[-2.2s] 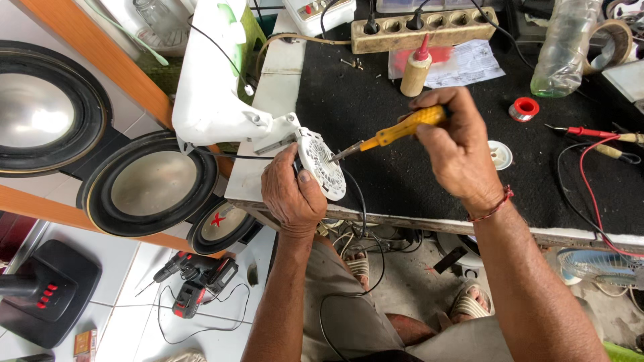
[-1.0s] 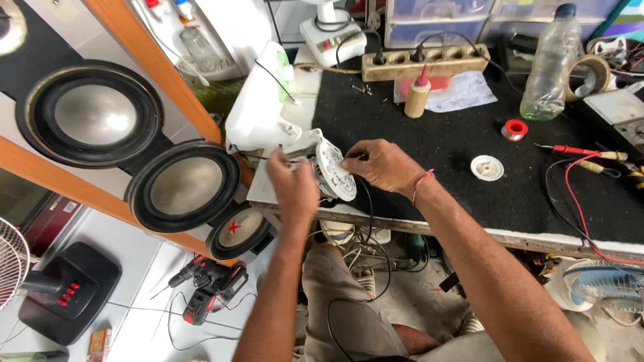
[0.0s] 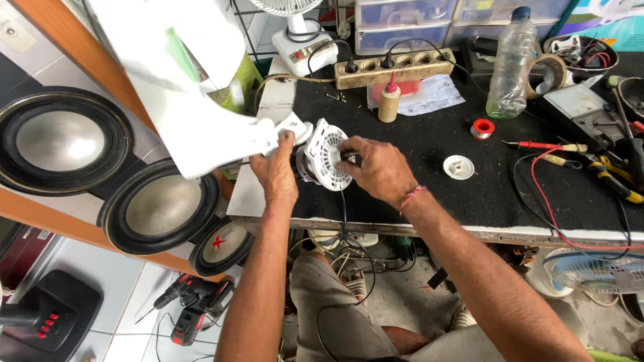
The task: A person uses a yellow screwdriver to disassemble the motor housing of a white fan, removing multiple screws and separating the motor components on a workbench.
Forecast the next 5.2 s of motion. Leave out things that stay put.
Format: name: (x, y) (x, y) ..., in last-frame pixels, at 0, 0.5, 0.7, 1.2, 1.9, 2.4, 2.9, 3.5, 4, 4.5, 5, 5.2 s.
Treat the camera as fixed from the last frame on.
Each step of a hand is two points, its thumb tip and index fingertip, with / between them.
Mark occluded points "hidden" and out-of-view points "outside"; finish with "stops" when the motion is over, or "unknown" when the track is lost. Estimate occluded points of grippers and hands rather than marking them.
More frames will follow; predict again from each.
white fan: (223, 126) (225, 131) (247, 116) (241, 123) (244, 124) stops
yellow screwdriver: hidden hidden (432, 162) (411, 172) (397, 164) (396, 164) (394, 162) (396, 163) stops
left hand: (293, 125)/(268, 121) (310, 132)/(280, 130) (312, 131)/(294, 128) (307, 139)/(291, 134) (310, 140)/(292, 133) stops
right hand: (343, 167)/(339, 150) (359, 188)/(351, 147) (431, 172)/(415, 134) (445, 175)/(456, 166) (421, 164)/(432, 156) (413, 180)/(408, 172) (413, 166)/(408, 162) (421, 168)/(413, 158) (415, 160)/(416, 143) (417, 174)/(418, 143) (423, 158)/(416, 152) (415, 168)/(422, 145)

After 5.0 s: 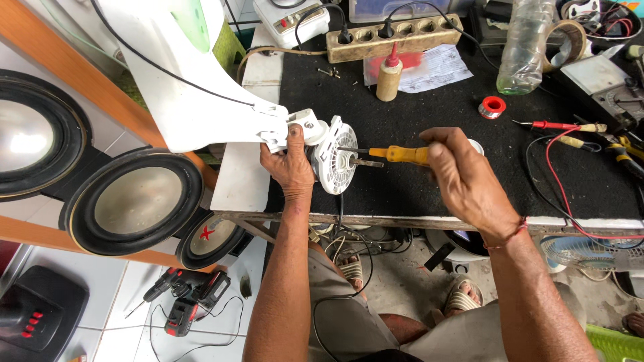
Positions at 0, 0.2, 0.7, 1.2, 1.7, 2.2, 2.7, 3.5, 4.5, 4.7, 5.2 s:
yellow screwdriver: (401, 154) (402, 154) (399, 152) (400, 154) (401, 152) (399, 155) (400, 153) (402, 152) (414, 147) (422, 149) hidden
right hand: (432, 146)/(421, 138) (422, 158)/(429, 130) (427, 167)/(429, 127) (431, 148)/(425, 145) (424, 166)/(425, 146) (431, 152)/(420, 148) (425, 166)/(425, 144) (426, 151)/(429, 126) (443, 154)/(448, 131) (453, 152)/(459, 137) (368, 137)/(367, 133)

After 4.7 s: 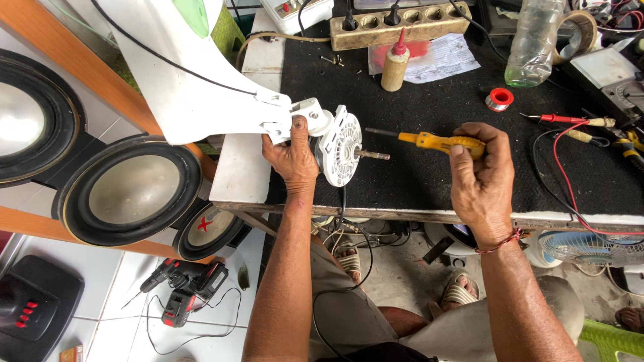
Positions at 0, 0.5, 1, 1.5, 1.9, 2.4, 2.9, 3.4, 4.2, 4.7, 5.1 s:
small metal screw: hidden hidden hidden (388, 123) (389, 137) stops
right hand: (460, 144)/(467, 128) (375, 128)/(374, 123) (349, 136)/(348, 132) (391, 123)/(392, 122) (377, 160)/(374, 152) (345, 166)/(349, 160) stops

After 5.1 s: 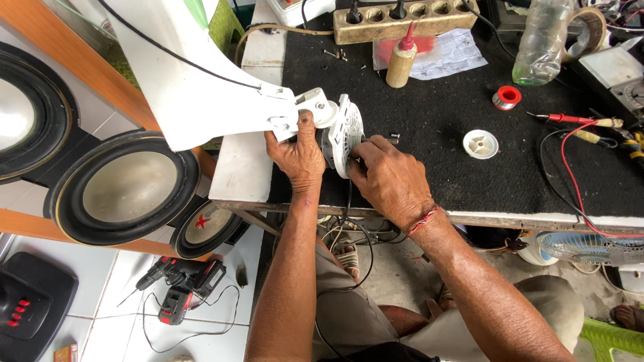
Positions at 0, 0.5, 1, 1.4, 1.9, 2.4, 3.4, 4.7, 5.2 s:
white fan: (231, 99) (231, 98) (232, 99) (231, 99) (232, 98) (229, 86) (207, 81) (223, 91) (226, 92)
yellow screwdriver: hidden hidden hidden hidden hidden hidden (402, 185) (416, 168) (438, 166)
small metal screw: hidden hidden hidden hidden (387, 148) (406, 149) stops
left hand: (312, 111)/(282, 105) (313, 112)/(282, 105) (312, 113)/(281, 105) (312, 113)/(280, 105) (312, 114)/(281, 105) (307, 111)/(285, 100) (275, 104)/(273, 102) (301, 117)/(282, 100) (303, 116)/(280, 102)
right hand: (351, 164)/(356, 157) (351, 163)/(355, 160) (351, 162)/(356, 160) (351, 163)/(355, 160) (393, 153)/(395, 147) (433, 116)/(431, 105) (420, 199)/(439, 180) (439, 176)/(443, 156) (467, 178)/(487, 161)

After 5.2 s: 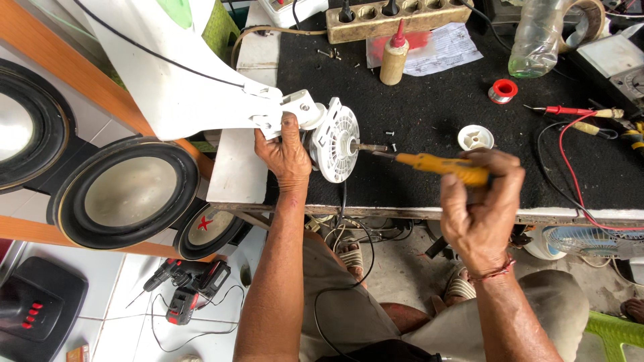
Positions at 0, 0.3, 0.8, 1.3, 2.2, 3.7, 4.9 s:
yellow screwdriver: (428, 163) (413, 141) (408, 141) (408, 143) (414, 136) (415, 125) (413, 124)
right hand: (457, 173)/(477, 156) (434, 149)/(456, 136) (430, 145)/(450, 134) (439, 143)/(449, 133) (431, 152)/(424, 139) (438, 123)/(435, 103) (439, 111)/(436, 101)

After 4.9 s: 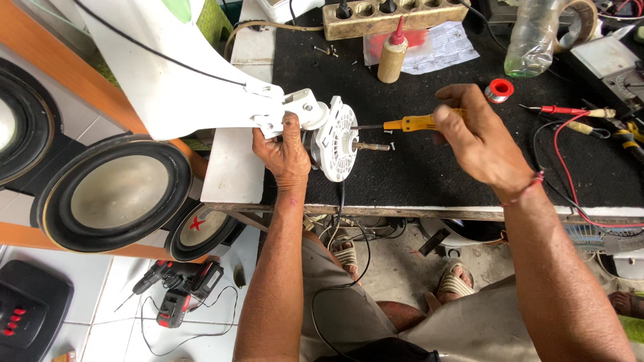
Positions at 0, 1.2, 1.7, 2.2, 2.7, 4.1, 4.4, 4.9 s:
yellow screwdriver: (413, 124) (414, 123) (414, 122) (415, 125) (417, 123) (434, 127) (430, 139) (438, 143)
right hand: (440, 110)/(436, 100) (451, 108)/(439, 97) (438, 120)/(439, 92) (447, 131)/(438, 110) (453, 114)/(443, 100) (448, 136)/(457, 124) (435, 155)/(439, 141) (349, 148)/(347, 126)

